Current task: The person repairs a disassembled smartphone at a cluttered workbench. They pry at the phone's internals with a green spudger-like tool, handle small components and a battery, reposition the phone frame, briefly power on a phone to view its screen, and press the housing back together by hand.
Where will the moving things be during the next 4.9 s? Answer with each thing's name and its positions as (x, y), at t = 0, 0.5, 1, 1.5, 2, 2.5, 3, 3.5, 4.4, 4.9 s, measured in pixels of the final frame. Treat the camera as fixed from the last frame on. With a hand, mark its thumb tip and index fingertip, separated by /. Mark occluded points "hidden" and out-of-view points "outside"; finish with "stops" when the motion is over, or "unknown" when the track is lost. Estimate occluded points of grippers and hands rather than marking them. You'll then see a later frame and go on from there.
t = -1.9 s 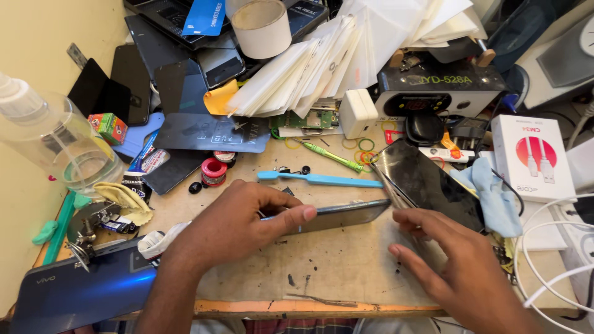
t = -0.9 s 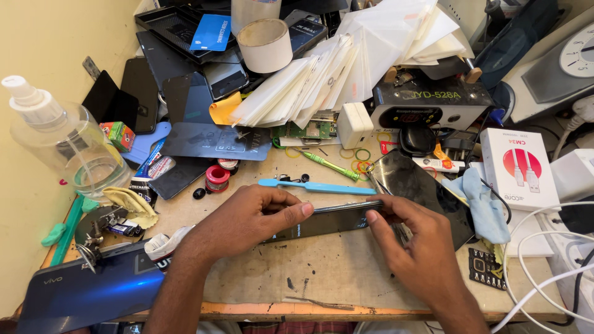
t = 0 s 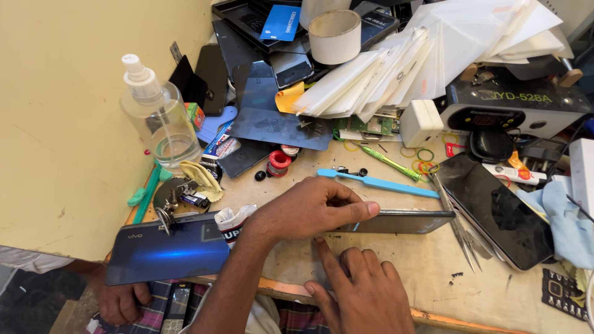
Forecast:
black smartphone with open back: (390, 222) (391, 220) (391, 222) (385, 259) (370, 255) (362, 252) (367, 250) (372, 248) (359, 246) (359, 245)
left hand: (373, 212)/(357, 221) (374, 210)/(357, 220) (376, 215)/(357, 223) (373, 300)/(355, 242) (357, 290)/(345, 237) (355, 288)/(342, 220) (364, 289)/(352, 218) (367, 295)/(353, 217) (356, 285)/(360, 208) (357, 285)/(357, 206)
right hand: (312, 290)/(321, 241) (306, 287)/(321, 235) (312, 300)/(325, 252) (488, 272)/(491, 258) (489, 257)/(503, 238) (453, 280)/(451, 265) (408, 239)/(408, 207) (397, 290)/(394, 219) (375, 283)/(371, 209) (374, 283)/(372, 210)

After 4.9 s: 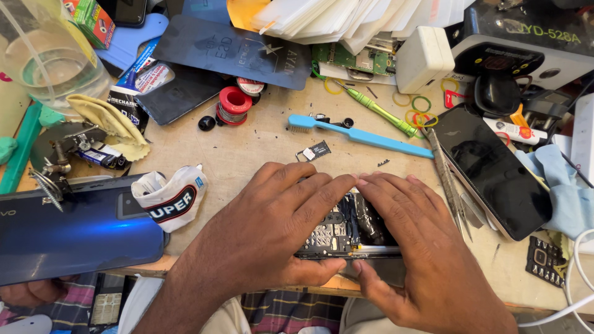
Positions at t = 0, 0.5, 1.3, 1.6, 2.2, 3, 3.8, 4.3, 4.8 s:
black smartphone with open back: (345, 225) (346, 224) (349, 206) (369, 188) (363, 182) (366, 185) (369, 181) (402, 185) (405, 140)
left hand: (340, 271)/(347, 175) (341, 271)/(348, 175) (343, 244)/(348, 153) (355, 210)/(341, 150) (354, 199)/(329, 163) (353, 199)/(354, 176) (356, 190)/(352, 171) (384, 190)/(389, 160) (440, 159)/outside
right hand: (359, 267)/(365, 181) (361, 268)/(367, 180) (378, 242)/(364, 169) (393, 202)/(358, 177) (380, 190)/(353, 171) (377, 179)/(358, 159) (375, 174)/(359, 157) (413, 166)/(365, 145) (478, 134)/(394, 109)

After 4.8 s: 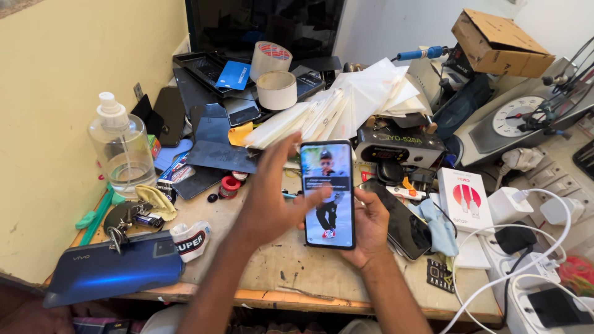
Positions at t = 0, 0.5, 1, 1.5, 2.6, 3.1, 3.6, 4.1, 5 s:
black smartphone with open back: (328, 195) (332, 196) (335, 197) (336, 197) (332, 205) (333, 204) (334, 203) (334, 203) (292, 219)
left hand: (332, 197)/(298, 131) (334, 256)/(299, 182) (334, 259)/(304, 183) (338, 261)/(303, 184) (328, 237)/(308, 189) (323, 236)/(308, 194) (326, 237)/(311, 197) (327, 236)/(312, 197) (287, 222)/(263, 182)
right hand: (361, 187)/(321, 179) (365, 189)/(331, 184) (366, 191)/(333, 186) (370, 192)/(334, 188) (364, 186)/(316, 189) (365, 186)/(316, 192) (364, 185)/(314, 193) (365, 185)/(315, 192) (289, 251)/(293, 205)

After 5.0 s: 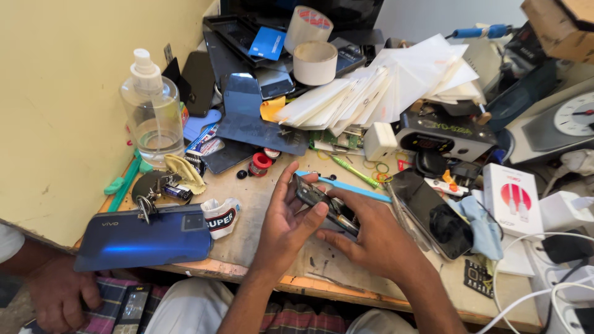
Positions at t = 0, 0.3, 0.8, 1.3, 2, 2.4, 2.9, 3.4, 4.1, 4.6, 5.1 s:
black smartphone with open back: (327, 206) (336, 215) (326, 211) stops
left hand: (323, 209)/(297, 163) (319, 219)/(293, 169) (326, 226)/(293, 168) (324, 229)/(293, 168) (330, 231)/(294, 169) (331, 233)/(296, 169) (331, 235)/(295, 171) (332, 239)/(298, 172) stops
right hand: (322, 239)/(328, 192) (338, 241)/(352, 212) (342, 241)/(350, 235) (344, 249)/(350, 240) (343, 239)/(347, 233) (347, 241)/(348, 234) (346, 243)/(355, 235) (346, 250)/(354, 241) (348, 247)/(351, 236) (354, 247)/(362, 240) (354, 241)/(361, 239)

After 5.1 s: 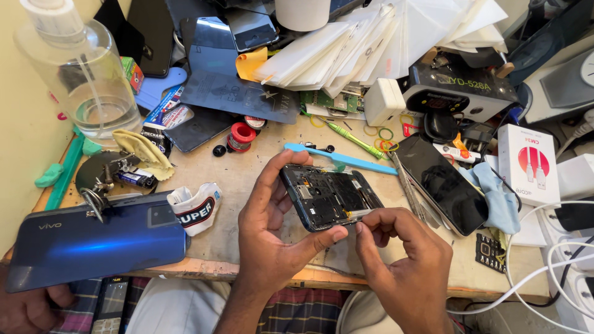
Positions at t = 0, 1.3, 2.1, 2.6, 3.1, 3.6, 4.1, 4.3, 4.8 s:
black smartphone with open back: (330, 197) (333, 202) (328, 195) (323, 192) (320, 189) stops
left hand: (343, 233)/(293, 152) (350, 242)/(301, 160) (343, 230)/(285, 151) (342, 223)/(282, 149) (341, 219)/(281, 147) (339, 216)/(279, 145) (339, 217)/(279, 145) stops
right hand: (362, 227)/(370, 223) (372, 240)/(378, 232) (364, 232)/(393, 215) (354, 222)/(382, 208) (357, 219)/(371, 202) (353, 218)/(372, 200) (352, 221)/(362, 200) (354, 216)/(361, 204) (354, 214)/(361, 205)

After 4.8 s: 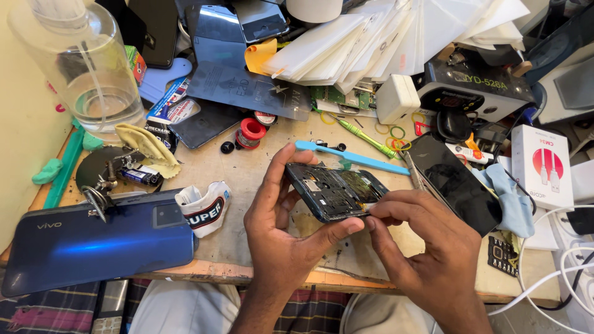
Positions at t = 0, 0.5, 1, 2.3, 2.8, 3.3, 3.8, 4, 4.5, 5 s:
black smartphone with open back: (337, 191) (337, 191) (346, 202) (396, 193) (393, 195) (392, 196) (399, 195) (398, 195) (402, 192) (401, 190)
left hand: (358, 226)/(296, 146) (355, 222)/(293, 147) (344, 208)/(299, 145) (324, 177)/(323, 168) (320, 183)/(322, 176) (321, 184)/(322, 178) (324, 187)/(326, 181) (324, 187)/(326, 181) (332, 193)/(329, 182) (392, 244)/(364, 167)
right hand: (371, 218)/(380, 209) (373, 219)/(383, 204) (382, 224)/(344, 181) (445, 183)/(376, 160) (443, 185)/(372, 162) (441, 188)/(371, 163) (446, 189)/(380, 162) (446, 187)/(383, 162) (451, 190)/(384, 162) (446, 188)/(392, 171)

